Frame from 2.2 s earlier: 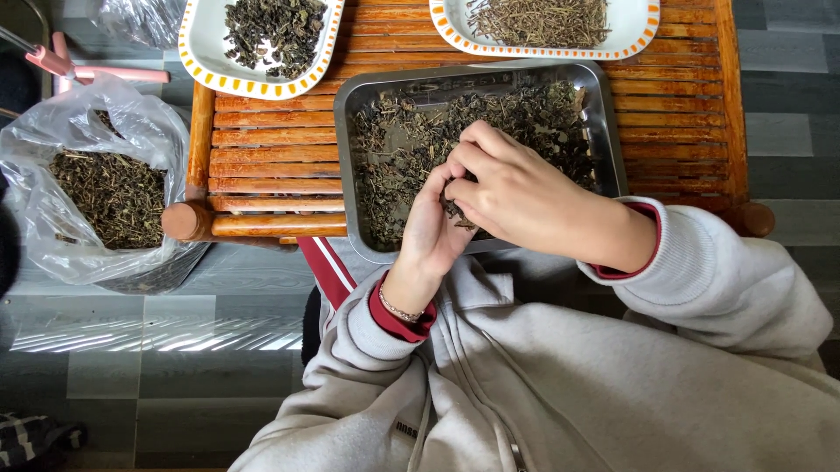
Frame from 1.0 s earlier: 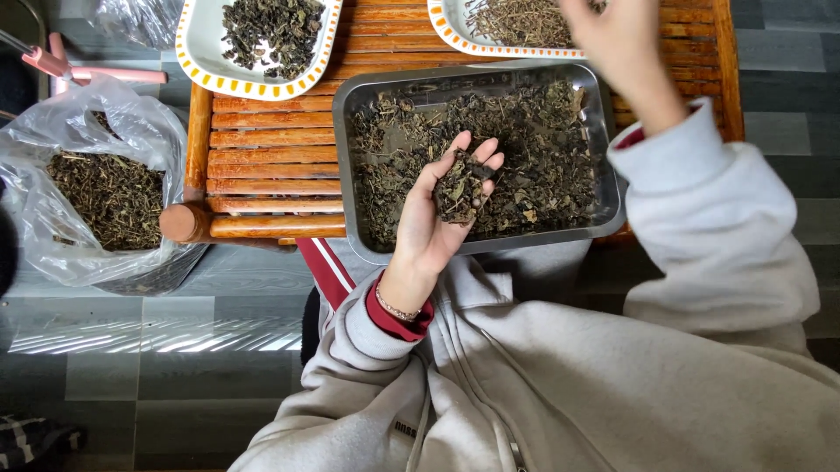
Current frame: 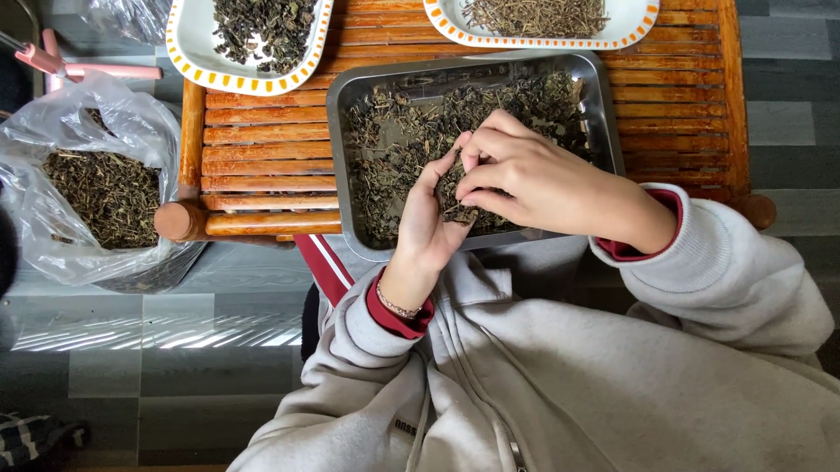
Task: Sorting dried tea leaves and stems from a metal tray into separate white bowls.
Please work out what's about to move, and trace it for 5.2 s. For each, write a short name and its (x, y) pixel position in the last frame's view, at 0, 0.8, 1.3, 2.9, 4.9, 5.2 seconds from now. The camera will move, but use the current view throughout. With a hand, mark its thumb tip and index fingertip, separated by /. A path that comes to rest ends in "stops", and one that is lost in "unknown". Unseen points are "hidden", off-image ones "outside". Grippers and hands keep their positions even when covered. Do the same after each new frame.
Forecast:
handful of dried tea leaves: (453, 191) (446, 190) (446, 193) (453, 182) (443, 176) (447, 177)
left hand: (456, 155)/(471, 133) (449, 155)/(464, 134) (444, 153)/(464, 140) (441, 153)/(453, 135) (430, 147)/(439, 117) (431, 145)/(445, 115)
right hand: (462, 205)/(462, 197) (455, 216)/(464, 205) (454, 202)/(462, 200) (534, 37)/(527, 40) outside (466, 183)/(467, 169)

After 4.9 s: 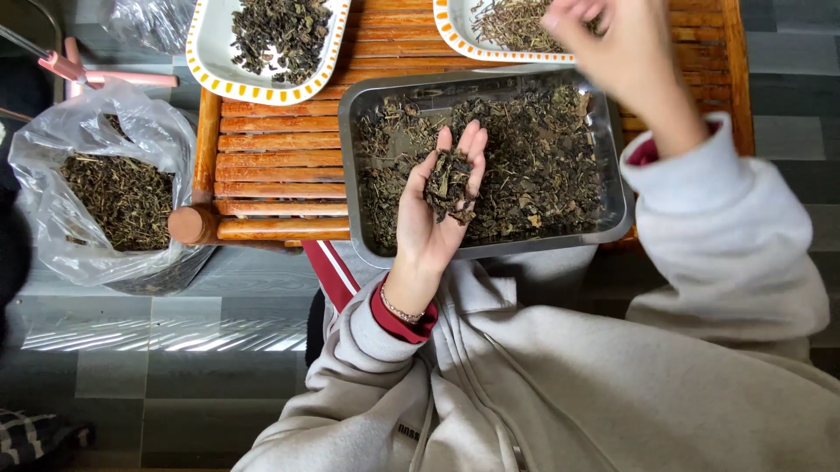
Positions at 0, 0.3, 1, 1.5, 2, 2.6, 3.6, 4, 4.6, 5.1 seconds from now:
handful of dried tea leaves: (449, 185) (452, 186) (454, 189) (454, 187) (457, 189) (455, 188) (459, 191) (461, 190) (466, 193) (468, 195)
thin tan tea stem: hidden hidden hidden hidden (463, 154) (469, 147) (467, 145) (469, 146) (476, 147) (478, 146)
left hand: (437, 156)/(445, 127) (437, 154)/(452, 126) (441, 158)/(457, 131) (442, 159)/(454, 134) (444, 158)/(459, 140) (445, 155)/(456, 149) (455, 150)/(476, 125) (457, 152)/(481, 134) (467, 152)/(489, 152) (472, 157)/(487, 162)
right hand: (554, 9)/(555, 13) (471, 192)/(473, 178) (467, 181)/(477, 168) (478, 165)/(484, 158) (467, 150)/(485, 146) (473, 145)/(492, 141) (476, 141)/(496, 143) (475, 147)/(494, 142) (480, 143)/(500, 138) (492, 143)/(501, 140)

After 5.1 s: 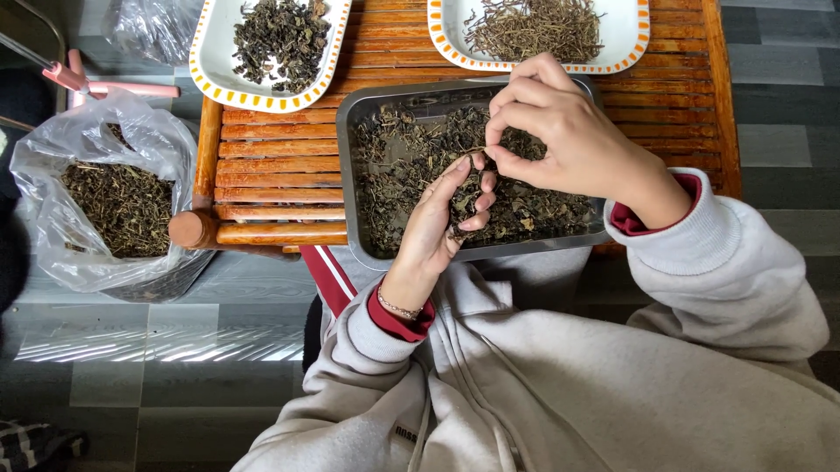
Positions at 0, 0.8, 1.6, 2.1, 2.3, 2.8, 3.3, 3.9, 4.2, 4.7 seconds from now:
handful of dried tea leaves: (465, 198) (464, 198) (460, 197) (458, 198) (458, 196) (457, 200) (481, 174) (492, 186) (475, 176) (473, 184)
thin tan tea stem: (474, 151) (489, 128) outside outside outside hidden hidden hidden hidden hidden
left hand: (468, 161)/(483, 166) (468, 160)/(480, 163) (465, 163)/(474, 162) (463, 164)/(471, 161) (463, 163)/(470, 160) (463, 166)/(470, 163) (481, 132)/(497, 122) (480, 146)/(496, 143) (456, 144)/(467, 143) (454, 153)/(468, 149)
right hand: (487, 147)/(495, 144) (497, 127)/(503, 127) outside outside outside (591, 35)/(571, 31) (542, 179)/(518, 163) (550, 203)/(546, 132) (537, 190)/(528, 122) (574, 207)/(545, 114)

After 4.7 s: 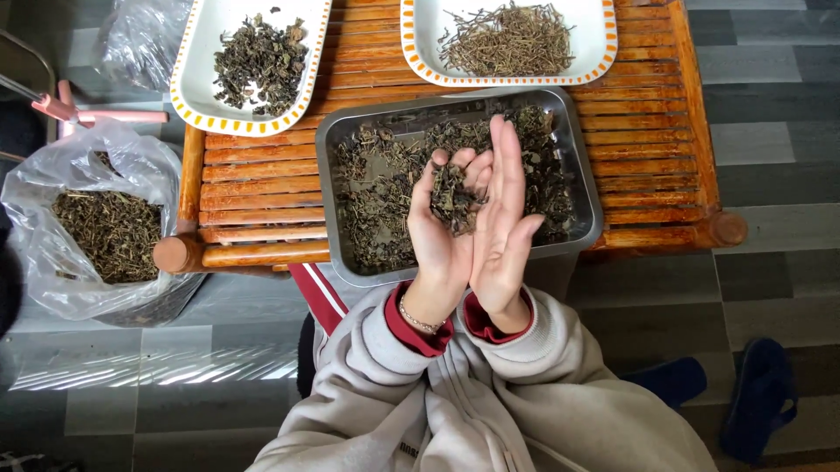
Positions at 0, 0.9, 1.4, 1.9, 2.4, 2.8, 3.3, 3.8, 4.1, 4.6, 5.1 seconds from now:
handful of dried tea leaves: (451, 197) (454, 197) (434, 192) (437, 194) (442, 195) (442, 195) (446, 196) (443, 194) (435, 190) (459, 200) (454, 204)
short brown tea stem: hidden hidden hidden hidden hidden hidden hidden (467, 191) (473, 184) (479, 164) (482, 176)
left hand: (431, 167)/(445, 163) (443, 173)/(445, 164) (417, 163)/(418, 163) (422, 164)/(422, 163) (429, 166)/(432, 163) (429, 168)/(432, 165) (431, 168)/(436, 165) (429, 170)/(431, 166) (423, 169)/(422, 162) (443, 182)/(448, 179) (442, 172)/(452, 173)
right hand: (542, 217)/(512, 127) (576, 246)/(508, 135) (571, 193)/(508, 155) (462, 216)/(459, 206) (465, 209)/(464, 203) (464, 208)/(463, 202) (468, 205)/(470, 198) (476, 196)/(472, 190) (481, 189)/(480, 183) (491, 163)/(486, 158) (493, 177)/(496, 174)

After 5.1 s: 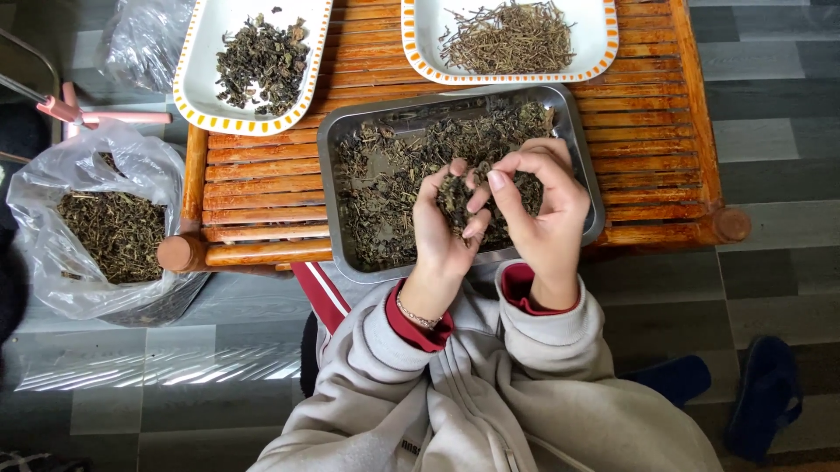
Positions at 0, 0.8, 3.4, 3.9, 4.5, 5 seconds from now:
handful of dried tea leaves: (455, 201) (449, 194) (417, 192) (413, 176) (414, 179) (402, 187)
short brown tea stem: (483, 172) (507, 188) hidden hidden hidden hidden
left hand: (444, 169)/(453, 169) (442, 161)/(454, 164) (410, 164)/(413, 166) (390, 144)/(405, 145) (383, 151)/(402, 154) (375, 157)/(387, 159)
right hand: (494, 171)/(497, 168) (509, 188)/(515, 189) unknown

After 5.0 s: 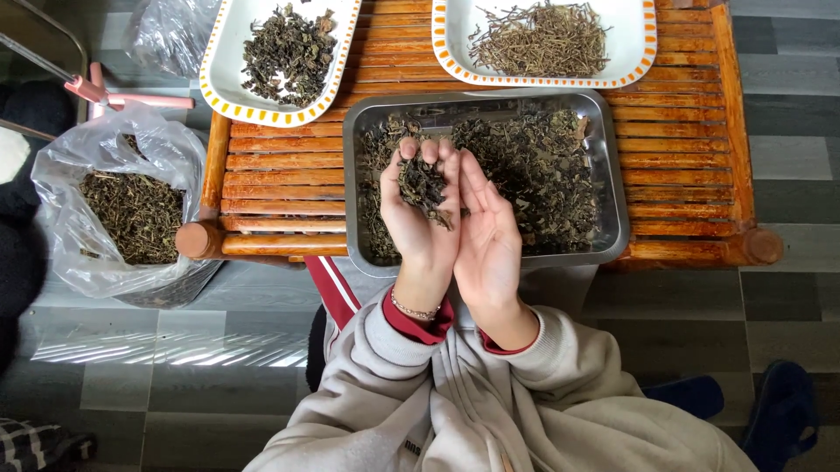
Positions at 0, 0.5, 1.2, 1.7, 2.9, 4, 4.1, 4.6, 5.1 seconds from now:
handful of dried tea leaves: (423, 186) (409, 191) (319, 202) (383, 200) (432, 203) (432, 204) (432, 204) (436, 201) (440, 199)
pale tea stem: hidden hidden hidden hidden hidden hidden hidden (445, 191) (540, 1)
left hand: (397, 155)/(409, 157) (392, 161)/(394, 160) (303, 180)/(298, 181) (367, 172)/(373, 171) (423, 168)/(430, 169) stops
right hand: (491, 188)/(468, 156) (499, 173)/(481, 151) outside (391, 189)/(384, 191) (444, 212)/(445, 198) (445, 200)/(451, 190) (443, 198)/(453, 190) (451, 182)/(461, 178) outside

